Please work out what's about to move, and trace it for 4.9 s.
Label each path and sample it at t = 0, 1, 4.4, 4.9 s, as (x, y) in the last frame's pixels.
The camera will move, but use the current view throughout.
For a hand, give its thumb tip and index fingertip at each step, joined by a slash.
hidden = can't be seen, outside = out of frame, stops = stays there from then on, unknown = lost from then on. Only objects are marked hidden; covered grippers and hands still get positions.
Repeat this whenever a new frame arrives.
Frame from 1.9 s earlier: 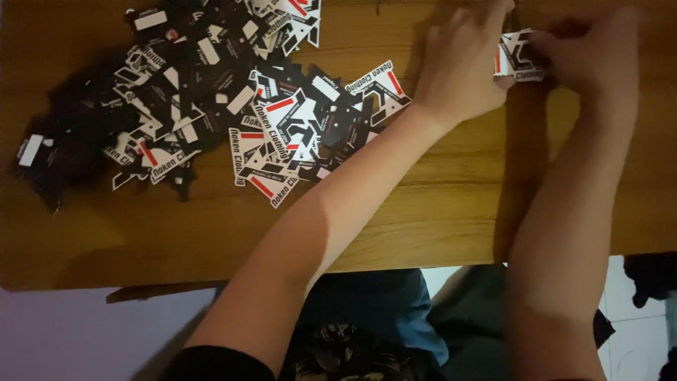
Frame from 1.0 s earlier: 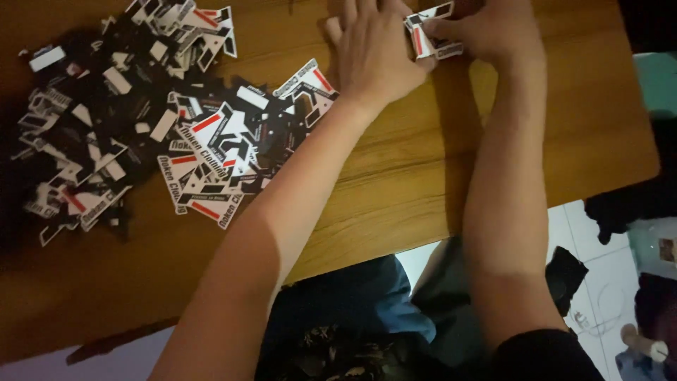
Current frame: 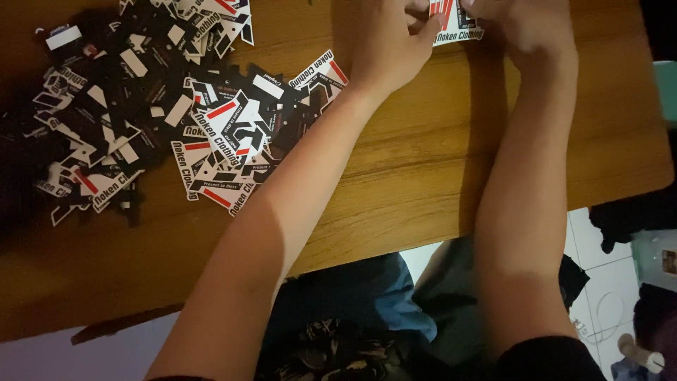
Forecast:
white Noken Clothing tag with black string: (455, 16) (456, 30) (452, 39) (453, 37)
left hand: (440, 17)/(430, 24) (439, 20)/(418, 40) outside (391, 36)/(410, 26)
right hand: (463, 2)/outside (451, 18)/(482, 12) (463, 25)/(452, 10) (460, 17)/(454, 14)

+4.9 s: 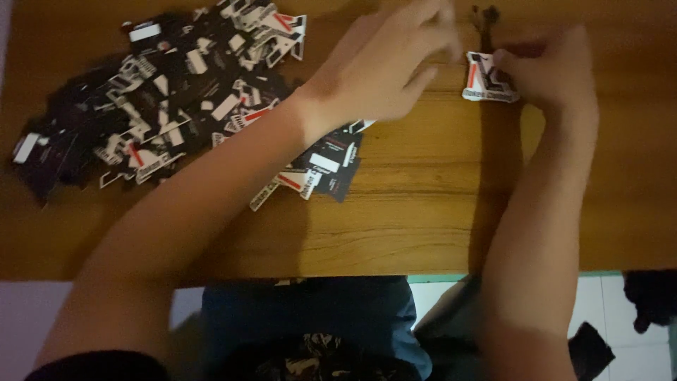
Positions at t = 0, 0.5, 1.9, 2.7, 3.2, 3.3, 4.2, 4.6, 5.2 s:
white K-shaped Noken Clothing tag: (254, 120) (256, 139) (298, 81) (272, 73) (276, 73) (278, 73) (288, 76) (290, 80) (290, 82)
left hand: (426, 69)/(444, 62) (288, 187)/(289, 110) (302, 96)/(296, 73) (279, 76)/(275, 71) (280, 77)/(276, 72) (282, 77)/(277, 73) (291, 81)/(286, 76) stops
right hand: (499, 60)/(493, 56) (370, 79)/(373, 66) (362, 81)/(331, 51) (378, 53)/(349, 34) (353, 45)/(372, 15) (350, 48)/(366, 17) (349, 52)/(368, 18) (372, 57)/(382, 41) (394, 56)/(399, 17)

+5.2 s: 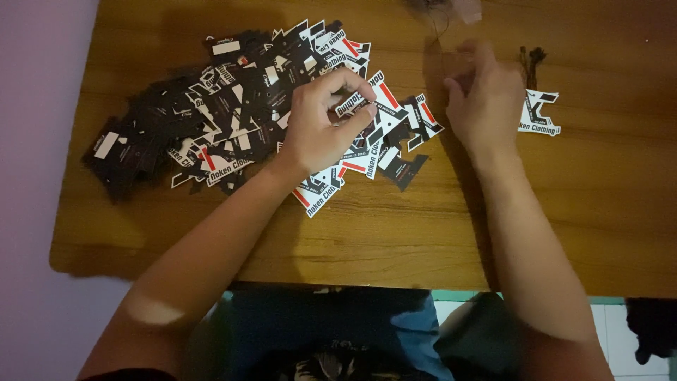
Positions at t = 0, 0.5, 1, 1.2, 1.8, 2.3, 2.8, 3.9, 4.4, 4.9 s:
white K-shaped Noken Clothing tag: (377, 104) (378, 104) (378, 104) (379, 106) (371, 102) (365, 103) (357, 112) (374, 140) (371, 155) (371, 159)
thin black string fastener: hidden hidden hidden hidden (514, 77) (449, 101) (447, 139) (420, 92) (416, 104) (402, 113)
left hand: (373, 106)/(371, 102) (374, 107)/(371, 102) (375, 107)/(373, 104) (374, 108)/(373, 104) (383, 110)/(369, 103) (379, 108)/(353, 70) (377, 111)/(369, 109) (388, 138)/(409, 86) (392, 158)/(417, 119) (396, 160)/(415, 133)
right hand: (449, 85)/(461, 52) (473, 90)/(470, 64) (456, 86)/(469, 52) (472, 82)/(474, 67) (517, 71)/(531, 62) (444, 90)/(461, 98) (419, 100)/(441, 71) (415, 95)/(433, 83) (420, 99)/(409, 103) (411, 114)/(415, 114)

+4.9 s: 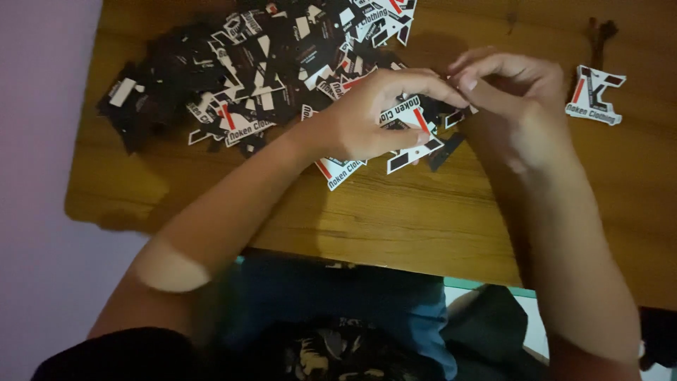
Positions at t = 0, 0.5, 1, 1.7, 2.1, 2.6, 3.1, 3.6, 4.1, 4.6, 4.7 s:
white K-shaped Noken Clothing tag: (408, 130) (409, 71) (411, 68) (437, 81) (438, 81) (440, 82) (439, 74) (420, 95) (416, 95) (414, 67) (411, 56)
thin black string fastener: (451, 79) (497, 47) (462, 56) (451, 68) (478, 86) (460, 68) (445, 68) (438, 68) (433, 68) (443, 50) (442, 47)
left hand: (437, 134)/(464, 104) (429, 65)/(425, 50) (417, 61)/(415, 37) (427, 73)/(423, 55) (428, 75)/(423, 55) (429, 82)/(427, 61) (431, 90)/(429, 67) (414, 74)/(432, 63) (422, 72)/(425, 75) (398, 35)/(403, 43) (387, 29)/(397, 34)
right hand: (460, 82)/(464, 82) (493, 46)/(497, 47) (460, 60)/(471, 54) (456, 65)/(460, 70) (469, 59)/(468, 62) (453, 64)/(460, 66) (444, 66)/(454, 78) (435, 72)/(448, 85) (435, 74)/(442, 81) (466, 57)/(470, 64) (468, 54)/(476, 61)

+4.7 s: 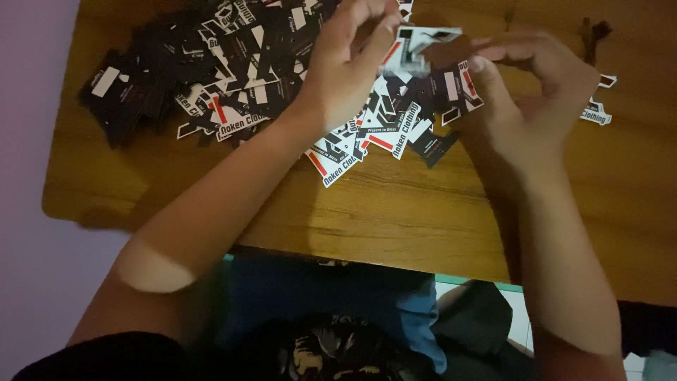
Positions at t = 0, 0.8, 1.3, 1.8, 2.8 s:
white K-shaped Noken Clothing tag: (415, 49) (396, 16) (395, 23) (389, 20) (382, 28)
left hand: (390, 20)/(400, 26) outside/(366, 8) outside outside/(356, 5) outside
right hand: (473, 49)/(480, 56) (532, 21)/(543, 34) (551, 23)/(555, 44) (570, 18)/(566, 58) (538, 17)/(527, 32)

